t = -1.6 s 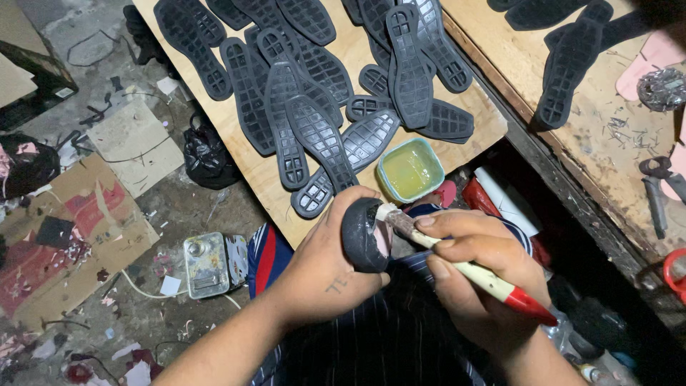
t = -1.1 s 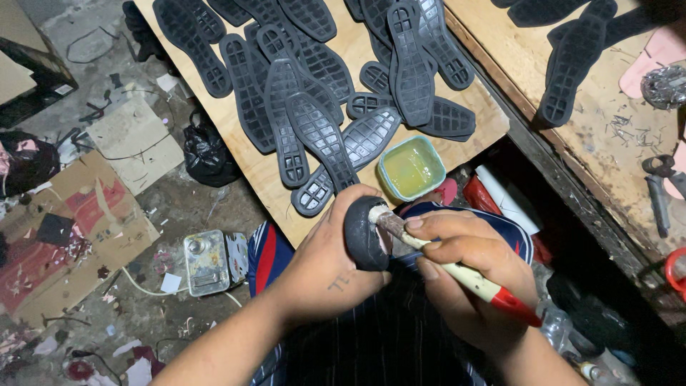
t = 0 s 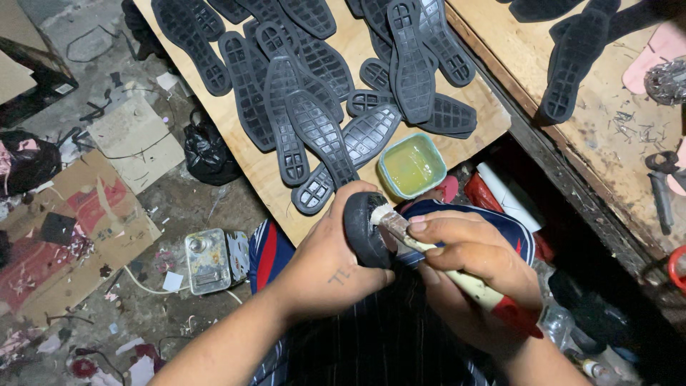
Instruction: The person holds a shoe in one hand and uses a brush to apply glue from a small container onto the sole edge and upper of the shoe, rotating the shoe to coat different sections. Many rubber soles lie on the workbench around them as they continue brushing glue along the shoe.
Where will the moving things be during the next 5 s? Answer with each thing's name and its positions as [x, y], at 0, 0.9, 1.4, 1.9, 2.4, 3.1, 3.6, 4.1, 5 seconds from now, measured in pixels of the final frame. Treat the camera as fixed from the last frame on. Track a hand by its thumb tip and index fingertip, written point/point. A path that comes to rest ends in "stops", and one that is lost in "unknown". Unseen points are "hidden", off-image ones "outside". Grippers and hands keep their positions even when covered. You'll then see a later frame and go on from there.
black shoe with brown trim and pink underside: [367, 228] [362, 222] [363, 235] [358, 225] [355, 212] [347, 204] [356, 225] [357, 224] [364, 227]
cream glue brush with red tip: [458, 273] [437, 284] [487, 269] [462, 266] [463, 266] [449, 283] [457, 277] [450, 280] [462, 282]
left hand: [389, 271]/[375, 198] [391, 271]/[370, 191] [378, 280]/[379, 193] [372, 257]/[365, 189] [370, 245]/[360, 190] [358, 236]/[352, 179] [372, 252]/[363, 186] [366, 251]/[360, 184] [383, 264]/[369, 183]
right hand: [425, 264]/[438, 254] [412, 278]/[420, 272] [454, 269]/[474, 250] [425, 263]/[444, 248] [423, 262]/[447, 246] [404, 277]/[425, 263] [411, 261]/[433, 253] [408, 267]/[426, 258] [417, 266]/[434, 267]

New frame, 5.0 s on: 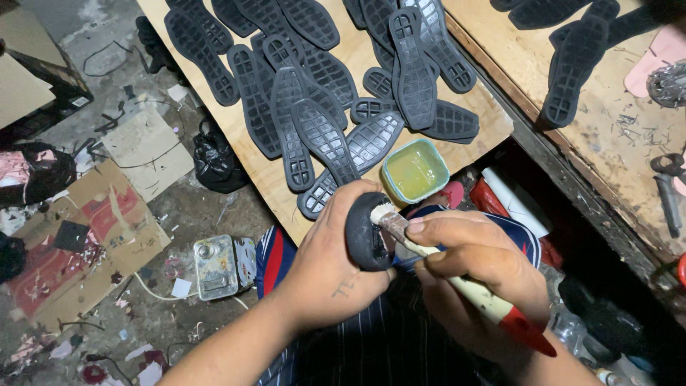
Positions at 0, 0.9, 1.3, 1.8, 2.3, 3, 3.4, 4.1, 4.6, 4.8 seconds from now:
black shoe with brown trim and pink underside: [368, 231] [368, 232] [370, 234] [370, 235] [369, 232] [371, 233] [370, 231] [364, 228] [317, 204] [315, 216]
cream glue brush with red tip: [464, 283] [466, 294] [461, 291] [463, 288] [460, 294] [462, 283] [460, 289] [457, 281] [436, 169] [428, 171]
left hand: [387, 267]/[372, 188] [393, 272]/[378, 193] [391, 275]/[378, 199] [398, 280]/[383, 201] [394, 275]/[381, 204] [395, 278]/[382, 202] [393, 280]/[380, 205] [388, 279]/[370, 197] [297, 194]/[292, 157] [249, 170]/[301, 164]
right hand: [420, 268]/[436, 268] [422, 274]/[437, 270] [414, 270]/[433, 269] [418, 266]/[436, 265] [420, 276]/[429, 274] [421, 271]/[432, 270] [420, 272]/[434, 270] [423, 273]/[429, 269] [427, 175]/[434, 162] [419, 175]/[427, 164]

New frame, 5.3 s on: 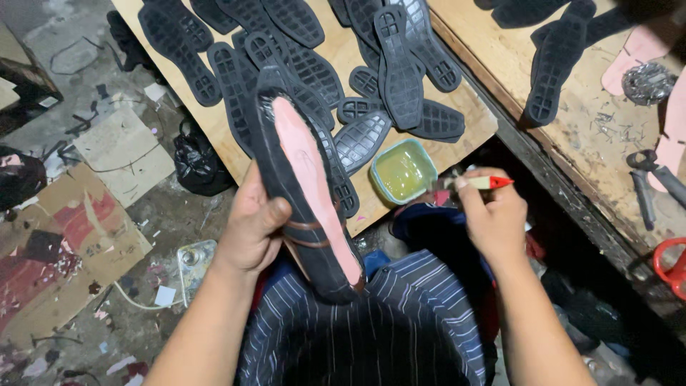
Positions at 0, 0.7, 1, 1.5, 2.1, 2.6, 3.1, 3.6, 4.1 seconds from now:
black shoe with brown trim and pink underside: [304, 193] [368, 205] [370, 197] [368, 200] [368, 201] [367, 205] [364, 211] stops
cream glue brush with red tip: [469, 183] [497, 211] [512, 189] [512, 197] [505, 205] [494, 213] [494, 217] [491, 215] [477, 216]
left hand: [281, 206]/[293, 142] [372, 265]/[370, 152] [371, 270]/[364, 156] [368, 271]/[364, 160] [366, 266]/[361, 162] [368, 267]/[360, 161] [368, 263]/[358, 156] stops
right hand: [462, 179]/[463, 178] [487, 205]/[497, 190] [498, 192]/[508, 175] [497, 201]/[509, 181] [486, 211]/[499, 189] [470, 220]/[484, 200] [467, 223]/[482, 201] [460, 217]/[480, 194] [448, 222]/[467, 198]

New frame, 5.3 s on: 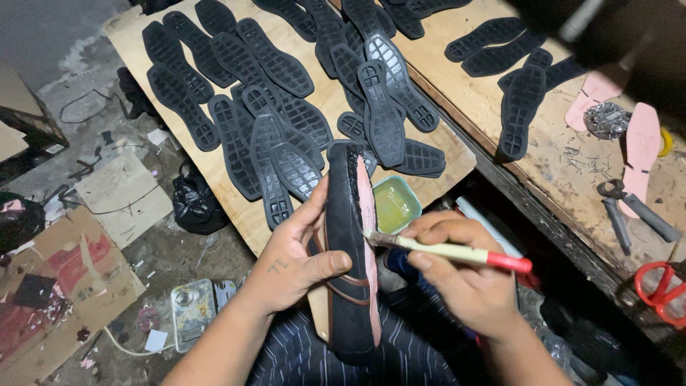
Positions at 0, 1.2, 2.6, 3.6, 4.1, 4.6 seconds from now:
cream glue brush with red tip: [447, 251] [455, 223] [447, 236] [451, 233] [444, 240] [440, 255]
left hand: [350, 261]/[337, 175] [369, 264]/[348, 176] [364, 255]/[341, 175] [363, 247]/[344, 177] [360, 244]/[343, 177] [353, 233]/[345, 176]
right hand: [422, 257]/[431, 241] [421, 226]/[427, 210] [415, 238]/[421, 223] [416, 235]/[425, 221] [411, 244]/[417, 228] [409, 259]/[415, 245]

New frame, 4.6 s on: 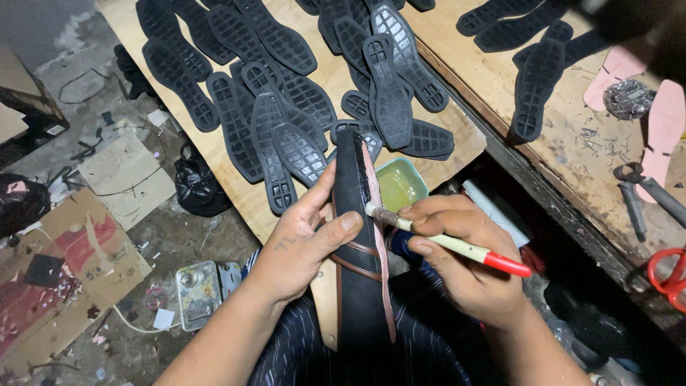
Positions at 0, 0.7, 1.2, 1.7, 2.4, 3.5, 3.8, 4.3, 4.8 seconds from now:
black shoe with brown trim and pink underside: [359, 236] [365, 234] [358, 236] [304, 242] [331, 242] [345, 242] [342, 243] stops
cream glue brush with red tip: [448, 241] [459, 212] [479, 220] [405, 187] [474, 193] [467, 200] [476, 208] [462, 211] [457, 227]
left hand: [357, 218]/[349, 158] [372, 247]/[353, 164] [355, 231]/[345, 167] [266, 226]/[309, 218] [307, 262]/[324, 202] [334, 270]/[333, 195] [331, 271]/[328, 197] [338, 265]/[333, 195] [334, 258]/[328, 193]
right hand: [415, 245]/[422, 231] [426, 212]/[437, 196] [447, 224]/[449, 213] [397, 192]/[404, 181] [479, 196]/[474, 184] [452, 208]/[458, 190] [461, 216]/[466, 199] [447, 219]/[451, 201] [442, 236]/[447, 219]

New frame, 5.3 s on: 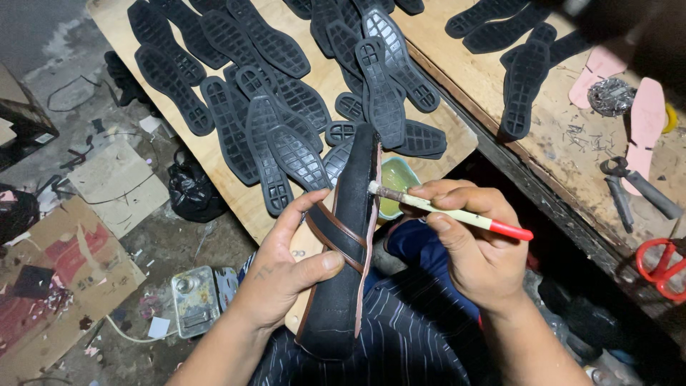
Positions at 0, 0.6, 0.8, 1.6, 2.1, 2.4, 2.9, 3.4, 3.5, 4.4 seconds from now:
black shoe with brown trim and pink underside: [340, 238] [338, 237] [337, 236] [339, 236] [337, 233] [337, 228] [336, 227] [337, 229] [336, 230] [311, 222]
cream glue brush with red tip: [450, 211] [439, 229] [434, 248] [441, 227] [438, 243] [440, 235] [429, 270] [419, 270] [416, 276] [432, 185]
left hand: [337, 257]/[328, 195] [333, 251]/[324, 196] [331, 247]/[321, 194] [334, 252]/[326, 197] [331, 246]/[322, 194] [334, 250]/[320, 190] [326, 242]/[317, 191] [325, 239]/[323, 195] [324, 238]/[322, 195] [272, 232]/[308, 213]
right hand: [435, 220]/[443, 203] [423, 239]/[430, 222] [420, 255]/[425, 239] [425, 236]/[432, 220] [423, 251]/[425, 236] [427, 244]/[430, 226] [408, 272]/[417, 255] [390, 274]/[406, 255] [388, 280]/[404, 261] [422, 192]/[427, 183]

